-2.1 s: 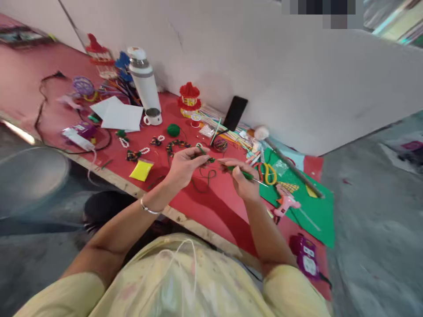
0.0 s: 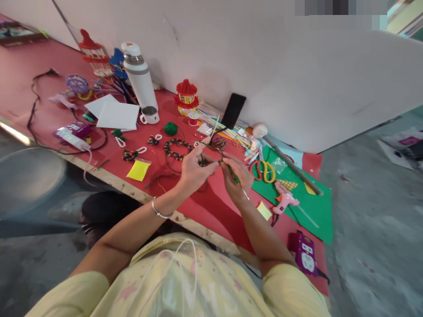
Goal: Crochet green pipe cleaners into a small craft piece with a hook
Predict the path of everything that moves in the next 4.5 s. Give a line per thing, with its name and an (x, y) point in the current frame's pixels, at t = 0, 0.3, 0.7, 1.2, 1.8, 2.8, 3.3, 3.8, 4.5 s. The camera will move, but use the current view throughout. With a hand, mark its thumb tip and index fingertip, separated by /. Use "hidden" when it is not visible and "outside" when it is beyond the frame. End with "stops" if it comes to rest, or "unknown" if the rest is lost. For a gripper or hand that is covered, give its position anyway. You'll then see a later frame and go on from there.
green-handled crochet hook: (235, 175) (240, 172) (242, 166) (244, 167) (250, 167) (247, 174) (236, 178) (234, 181) (242, 181)
left hand: (222, 164)/(211, 137) (222, 163)/(214, 140) (221, 163)/(216, 142) (222, 166)/(217, 143) (221, 166)/(217, 145) (214, 163)/(210, 142) (215, 158)/(207, 140) (217, 157)/(207, 137) (216, 164)/(210, 147)
right hand: (221, 166)/(222, 161) (229, 165)/(229, 161) (235, 166)/(231, 163) (237, 166)/(233, 164) (242, 164)/(235, 167) (230, 169)/(225, 170) (223, 173)/(218, 169) (219, 174)/(214, 169) (225, 178)/(218, 176)

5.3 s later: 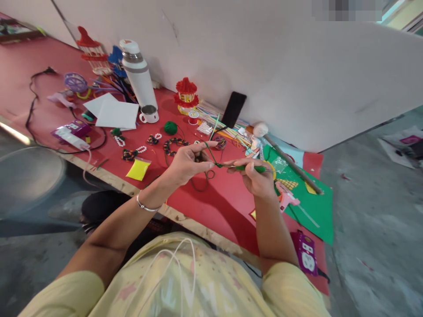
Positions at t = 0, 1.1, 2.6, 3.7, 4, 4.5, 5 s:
green-handled crochet hook: (252, 168) (241, 178) (255, 173) (247, 168) (242, 170) (239, 165) (250, 174)
small green crochet piece: (219, 166) (224, 159) (216, 167) (217, 167) (219, 158) (222, 157) (215, 161)
left hand: (216, 167)/(218, 145) (226, 159)/(218, 137) (216, 167)/(222, 153) (217, 166)/(223, 152) (218, 161)/(220, 146) (223, 159)/(218, 137) (214, 162)/(216, 146)
right hand: (247, 164)/(236, 167) (226, 170)/(226, 162) (238, 173)/(232, 170) (244, 164)/(233, 165) (231, 162)/(226, 159) (238, 159)/(229, 156) (232, 171)/(231, 164)

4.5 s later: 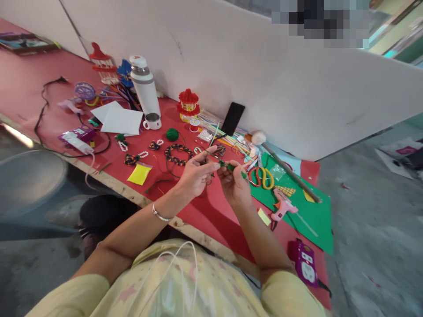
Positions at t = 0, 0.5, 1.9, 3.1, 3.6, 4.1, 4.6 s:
green-handled crochet hook: (237, 172) (248, 180) (243, 174) (245, 175) (242, 173) (241, 174) (246, 179)
small green crochet piece: (221, 164) (214, 168) (217, 174) (216, 175) (217, 171) (217, 172) (216, 179)
left hand: (223, 166)/(218, 145) (214, 168)/(216, 153) (215, 176)/(223, 161) (218, 180)/(225, 161) (220, 175)/(223, 157) (219, 173)/(223, 154) (216, 181)/(228, 163)
right hand: (237, 166)/(228, 163) (231, 177)/(230, 170) (240, 171)/(232, 171) (240, 174)/(232, 173) (240, 172)/(232, 170) (237, 172)/(231, 171) (235, 183)/(231, 179)

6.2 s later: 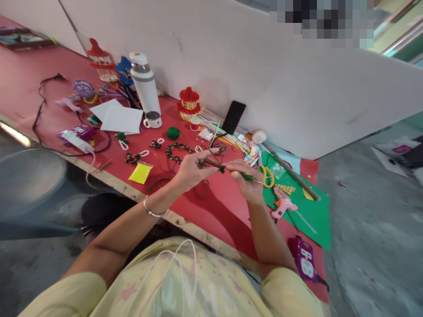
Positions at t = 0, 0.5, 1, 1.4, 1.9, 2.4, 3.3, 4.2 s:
green-handled crochet hook: (245, 176) (232, 178) (218, 177) (226, 172) (232, 169) (230, 169) (225, 182) (215, 185)
small green crochet piece: (221, 169) (213, 164) (201, 169) (202, 172) (201, 170) (199, 168) (198, 165) (190, 169)
left hand: (222, 171)/(220, 150) (210, 167)/(211, 148) (195, 174)/(199, 151) (194, 176)/(201, 157) (195, 169)/(201, 156) (194, 167)/(199, 155) (196, 164)/(198, 152) (189, 169)/(193, 154)
right hand: (230, 171)/(226, 169) (219, 169)/(215, 164) (213, 170)/(210, 165) (219, 171)/(213, 168) (224, 168)/(215, 168) (219, 168)/(211, 168) (209, 176)/(202, 173) (200, 185)/(193, 177)

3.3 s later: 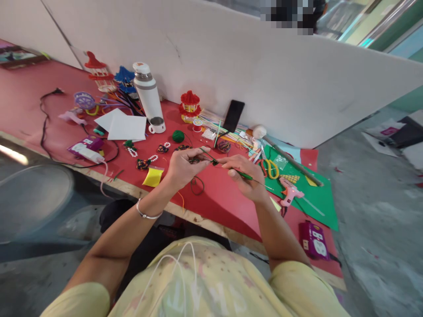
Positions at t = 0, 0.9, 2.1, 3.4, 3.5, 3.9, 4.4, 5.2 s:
green-handled crochet hook: (243, 175) (234, 179) (238, 178) (227, 182) (233, 181) (243, 181) (251, 185) (242, 176)
small green crochet piece: (215, 163) (208, 167) (216, 170) (215, 162) (215, 165) (213, 168) (214, 172) (220, 165)
left hand: (212, 163)/(211, 151) (208, 167)/(207, 154) (215, 170)/(218, 156) (216, 161)/(214, 152) (216, 163)/(215, 155) (213, 168)/(214, 157) (214, 172)/(217, 161) (221, 164)/(218, 153)
right hand: (228, 172)/(221, 169) (219, 181)/(213, 174) (219, 171)/(221, 171) (216, 173)/(215, 167) (217, 176)/(217, 168) (226, 183)/(222, 174) (230, 187)/(225, 179) (230, 176)/(223, 169)

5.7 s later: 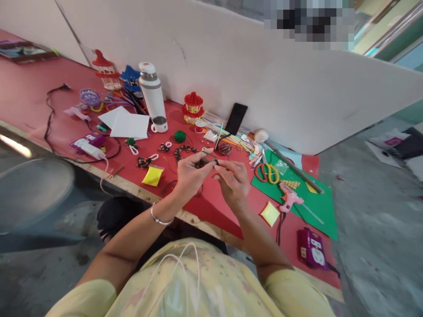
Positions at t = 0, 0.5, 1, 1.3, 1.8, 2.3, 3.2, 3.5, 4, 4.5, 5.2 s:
green-handled crochet hook: (229, 182) (243, 183) (251, 188) (252, 184) (256, 187) (238, 178) (249, 182) (253, 179) (243, 176) (237, 182) (246, 170)
small green crochet piece: (216, 163) (214, 166) (215, 170) (217, 169) (215, 173) (217, 165) (211, 170) (211, 177) (223, 169) (224, 164) (223, 168)
left hand: (216, 162)/(213, 153) (215, 166)/(214, 155) (218, 170)/(218, 161) (216, 168)/(218, 159) (215, 172)/(219, 161) (218, 167)/(215, 153) (211, 170)/(217, 158) (210, 176)/(219, 166) (223, 174)/(222, 158) (223, 167)/(221, 155) (219, 169)/(219, 157)
right hand: (215, 175)/(213, 168) (225, 185)/(222, 173) (227, 188)/(225, 178) (236, 182)/(231, 173) (233, 187)/(228, 180) (222, 174)/(220, 166) (227, 186)/(225, 175) (237, 188)/(230, 179) (232, 173)/(225, 166) (226, 175)/(227, 167) (240, 167)/(233, 168)

